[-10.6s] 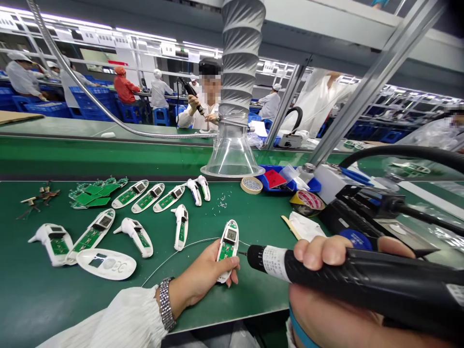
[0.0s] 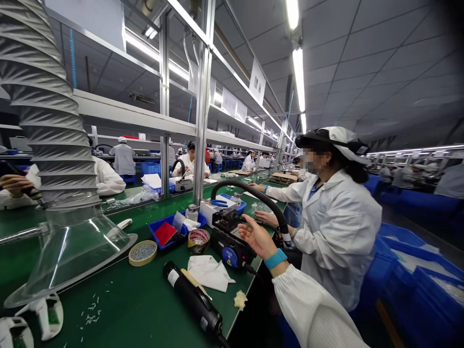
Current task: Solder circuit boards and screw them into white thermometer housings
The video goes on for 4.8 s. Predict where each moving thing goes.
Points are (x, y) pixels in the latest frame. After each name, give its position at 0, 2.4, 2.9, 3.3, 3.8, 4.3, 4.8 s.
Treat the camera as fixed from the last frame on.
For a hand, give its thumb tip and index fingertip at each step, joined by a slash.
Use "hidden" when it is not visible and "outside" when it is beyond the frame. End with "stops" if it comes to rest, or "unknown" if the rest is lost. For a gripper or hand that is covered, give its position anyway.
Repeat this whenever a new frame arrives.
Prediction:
soldering iron with black handle: hidden outside outside (193, 300) (209, 263) (196, 308) outside
right hand: (246, 215)/(242, 217) outside unknown

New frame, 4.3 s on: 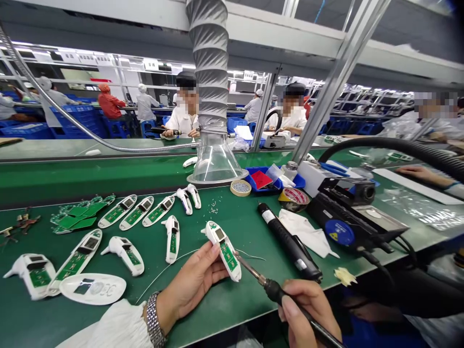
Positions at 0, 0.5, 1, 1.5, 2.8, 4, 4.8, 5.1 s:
white thermometer housing with green circuit board: (224, 250) (226, 252) (225, 251) (225, 250) (227, 252) (227, 255) (217, 265) (214, 259)
soldering iron with black handle: (306, 253) (283, 298) (274, 305) (273, 305) (282, 305) (304, 306) (442, 215) (377, 196)
left hand: (221, 243)/(231, 243) (223, 245)/(234, 243) (225, 248)/(235, 244) (226, 248)/(234, 243) (227, 250)/(236, 243) (222, 246)/(234, 247) (220, 246)/(224, 251) (214, 242)/(228, 245)

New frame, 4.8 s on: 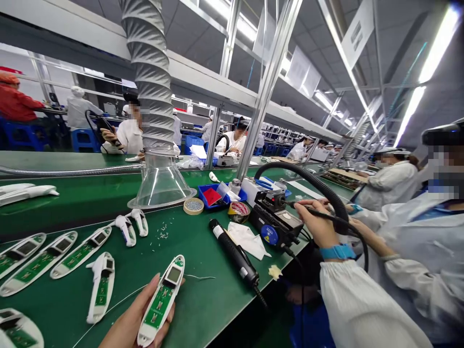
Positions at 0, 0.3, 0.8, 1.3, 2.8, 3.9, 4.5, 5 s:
white thermometer housing with green circuit board: (162, 300) (159, 293) (158, 284) (159, 282) (152, 281) (155, 274) (170, 288) (168, 299)
soldering iron with black handle: (312, 212) (286, 203) stops
cream-colored tweezers: hidden hidden (238, 236) (253, 222) outside (220, 271) (245, 236) (245, 236)
left hand: (166, 275)/(172, 279) (159, 272)/(176, 271) (153, 264)/(176, 264) (152, 265)/(174, 265) (146, 266)/(164, 267) (155, 265)/(164, 264) (177, 295)/(179, 273) (170, 313)/(173, 285)
right hand: (294, 201)/(296, 203) (278, 206)/(273, 210) (233, 239)/(236, 240) (247, 232)/(250, 224) outside (212, 260)/(196, 255) (198, 296)/(198, 259) (165, 337)/(175, 274)

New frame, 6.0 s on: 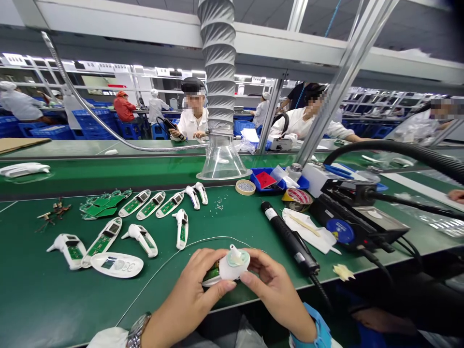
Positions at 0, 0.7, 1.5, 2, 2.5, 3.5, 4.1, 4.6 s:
white thermometer housing with green circuit board: (229, 266) (221, 255) (215, 266) (220, 257) (220, 253) (218, 253) (223, 259) (222, 258)
black electric screwdriver: (290, 239) (290, 239) (290, 237) (294, 230) (301, 219) (261, 199) (267, 212) (272, 223)
left hand: (230, 279)/(233, 255) (222, 261)/(226, 255) (226, 255)/(228, 260) (230, 241)/(232, 254) (225, 237)/(229, 255) (223, 238)/(226, 254) (233, 249)/(238, 259) (232, 246)/(235, 261)
right hand: (241, 274)/(236, 253) (231, 269)/(230, 262) (315, 231)/(285, 229) unknown

